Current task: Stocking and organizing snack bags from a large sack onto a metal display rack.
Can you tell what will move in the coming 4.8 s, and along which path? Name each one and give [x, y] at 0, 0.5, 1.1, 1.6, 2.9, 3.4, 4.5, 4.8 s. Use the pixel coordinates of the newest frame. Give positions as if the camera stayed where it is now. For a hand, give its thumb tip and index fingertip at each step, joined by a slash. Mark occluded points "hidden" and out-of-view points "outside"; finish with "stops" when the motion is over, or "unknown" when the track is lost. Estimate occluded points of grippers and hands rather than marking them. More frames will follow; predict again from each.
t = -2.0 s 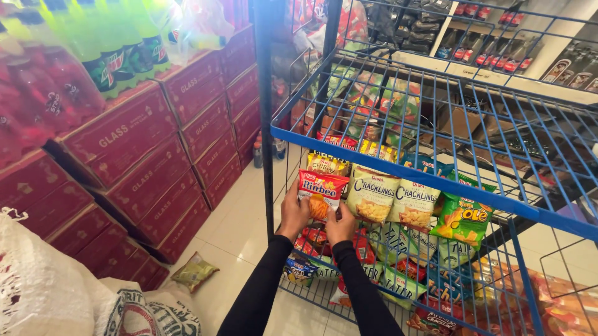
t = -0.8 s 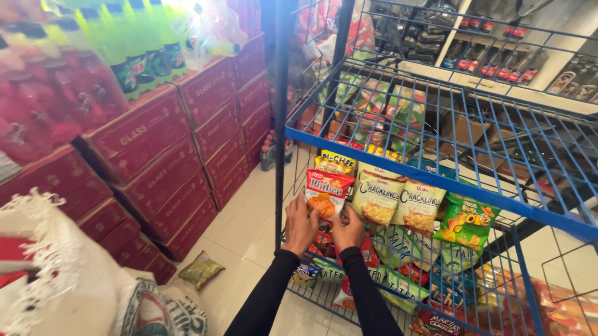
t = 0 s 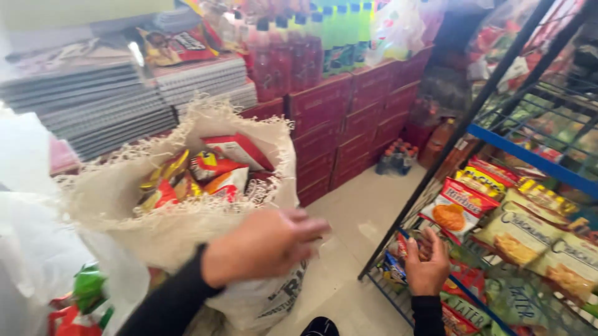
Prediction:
red and yellow Ri-Chee snack bag: [164, 194] [164, 194] [155, 200] [403, 293] [454, 297] [454, 262] [454, 221] [453, 214]
left hand: [309, 254]/[322, 227] [213, 149]/[208, 138] [162, 178]/[164, 169] [354, 232]/[355, 225] [451, 305]/[451, 285] [443, 267]/[445, 254] [435, 218]/[429, 206] [431, 215]/[431, 201]
right hand: [412, 239]/[427, 228] [346, 255]/[351, 241] [340, 280]/[342, 270] [388, 314]/[400, 272] [454, 297]/[457, 287] [458, 265]/[463, 254] [460, 224]/[467, 218] [457, 222]/[462, 217]

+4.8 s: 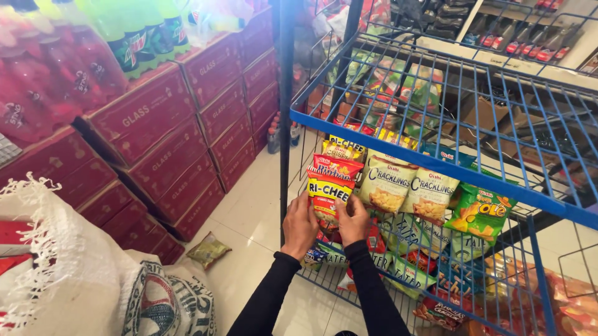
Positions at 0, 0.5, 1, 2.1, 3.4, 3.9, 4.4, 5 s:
red Oishi snack bag: [14, 237] [14, 237] [14, 237] [14, 237] [14, 237] outside outside [260, 209]
left hand: [310, 207]/[306, 191] [323, 215]/[310, 192] [312, 218]/[304, 197] [317, 216]/[305, 195] outside/[104, 326] outside outside [151, 276]/[161, 228]
right hand: [338, 200]/[341, 192] [331, 206]/[335, 198] [328, 218]/[339, 202] [326, 216]/[336, 204] [234, 272]/[233, 248] outside outside [252, 269]/[264, 222]

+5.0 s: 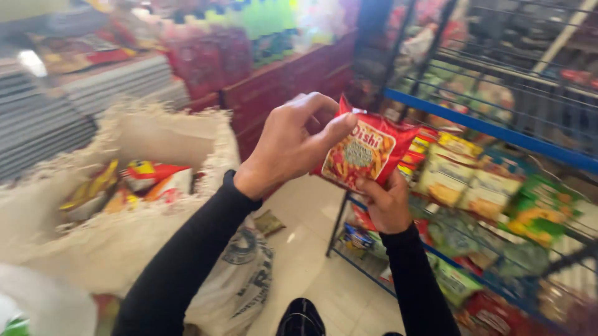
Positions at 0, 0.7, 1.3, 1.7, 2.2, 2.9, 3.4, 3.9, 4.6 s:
red Oishi snack bag: [363, 150] [431, 237] [445, 196] [446, 184] [445, 182] [438, 183] stops
dark red Marty's Cracklin' bag: [185, 187] [185, 187] [185, 187] [185, 187] [185, 187] [185, 187] [185, 187] [185, 187] [193, 212]
large white woven rice sack: [131, 238] [131, 238] [131, 238] [131, 238] [131, 238] [131, 238] [131, 238] [131, 238] [178, 256]
left hand: [351, 122]/[338, 118] [435, 241]/[431, 223] [440, 195]/[437, 182] [435, 184]/[432, 171] [429, 200]/[433, 178] [428, 213]/[427, 188] [365, 221]/[369, 206] [180, 217]/[153, 190] [177, 270]/[161, 261]
right hand: [358, 181]/[369, 154] [437, 240]/[436, 230] [453, 203]/[460, 193] [448, 195]/[464, 186] [447, 194]/[462, 189] [444, 201]/[463, 194] [376, 210]/[378, 204] [205, 209]/[189, 182] [202, 227]/[198, 197]

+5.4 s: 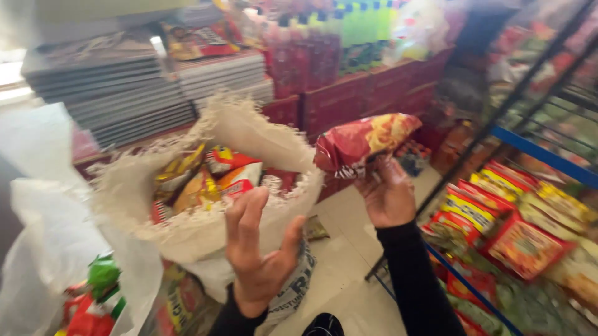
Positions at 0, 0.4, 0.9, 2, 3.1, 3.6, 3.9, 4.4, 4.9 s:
dark red Marty's Cracklin' bag: [364, 143] [422, 232] [503, 325] [530, 311] [588, 284] [584, 269] [583, 266] [586, 263] [593, 264]
left hand: [297, 216]/[270, 189] [428, 256]/[405, 209] [508, 306]/[507, 294] [518, 307]/[517, 283] [568, 282]/[563, 277] [557, 269]/[559, 246] [556, 267]/[562, 251] [555, 269]/[564, 249] [555, 274]/[559, 247]
right hand: [383, 160]/[377, 157] [449, 265]/[441, 250] [513, 333]/[516, 317] [551, 316]/[550, 306] outside [591, 281]/[588, 277] [589, 277]/[591, 270] [584, 275]/[591, 269] [591, 278]/outside

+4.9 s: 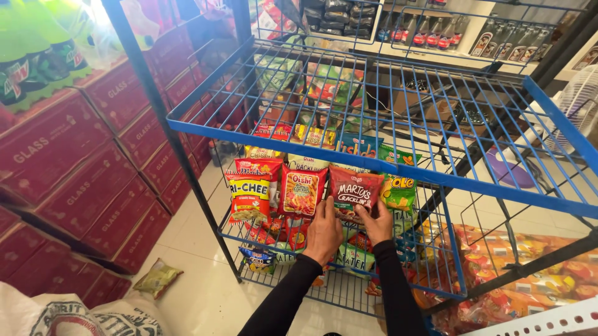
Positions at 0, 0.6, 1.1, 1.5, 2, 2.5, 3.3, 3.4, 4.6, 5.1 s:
red and yellow Ri-Chee snack bag: hidden hidden outside outside outside outside [275, 297] [279, 295] [292, 287] [387, 255]
left hand: [336, 219]/[329, 196] [300, 258]/[294, 231] outside outside outside outside [280, 334]/[271, 295] [285, 326]/[275, 294] [286, 301]/[289, 282] [368, 263]/[367, 245]
right hand: [358, 205]/[364, 194] [361, 216]/[373, 207] unknown

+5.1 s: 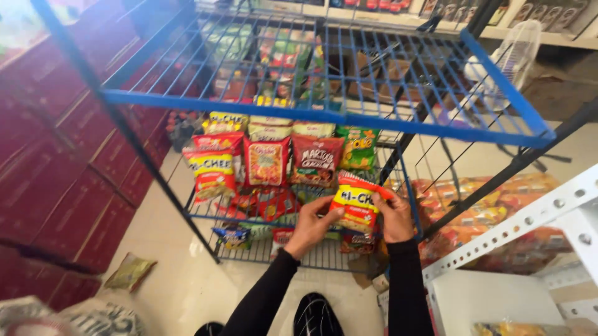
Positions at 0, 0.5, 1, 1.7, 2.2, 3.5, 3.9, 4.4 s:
red and yellow Ri-Chee snack bag: [358, 203] [360, 164] [362, 161] [359, 156] [360, 153] [369, 159] hidden hidden
left hand: [342, 212]/[339, 197] [356, 168]/[350, 163] [354, 169]/[345, 157] [353, 176]/[353, 154] [352, 175]/[355, 156] [236, 320]/[238, 279] outside outside
right hand: [371, 196]/[370, 192] [374, 154]/[373, 149] [370, 145]/[372, 141] [383, 127]/[371, 127] [393, 121]/[368, 118] [346, 172]/[334, 164] [81, 318]/[52, 299] outside

